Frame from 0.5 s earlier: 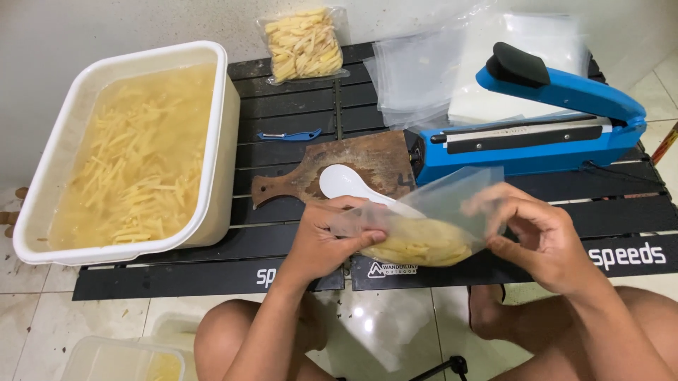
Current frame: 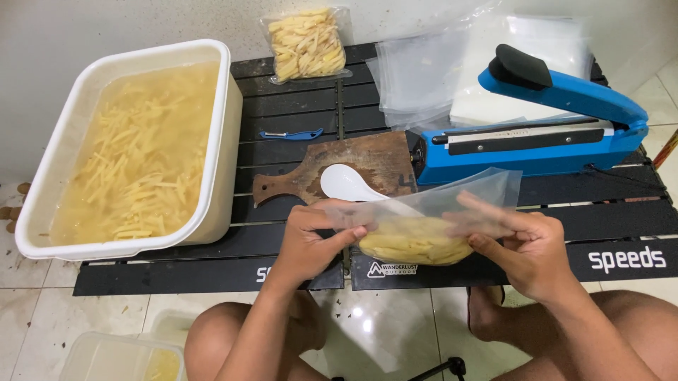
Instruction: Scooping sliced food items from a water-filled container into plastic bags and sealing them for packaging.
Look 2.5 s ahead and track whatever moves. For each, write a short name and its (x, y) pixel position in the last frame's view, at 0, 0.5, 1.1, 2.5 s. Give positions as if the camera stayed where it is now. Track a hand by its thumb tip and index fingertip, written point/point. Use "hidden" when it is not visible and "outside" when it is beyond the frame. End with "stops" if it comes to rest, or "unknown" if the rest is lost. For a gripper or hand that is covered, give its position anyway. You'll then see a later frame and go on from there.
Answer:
clear plastic bag of potato strips: (420, 228) (419, 226) (423, 221) (436, 206)
left hand: (367, 230)/(367, 234) (364, 248)/(350, 239) (354, 226)/(353, 220) (370, 212)/(371, 206)
right hand: (467, 238)/(460, 200) (468, 238)/(458, 212) (472, 229)/(463, 196) (491, 211)/(490, 178)

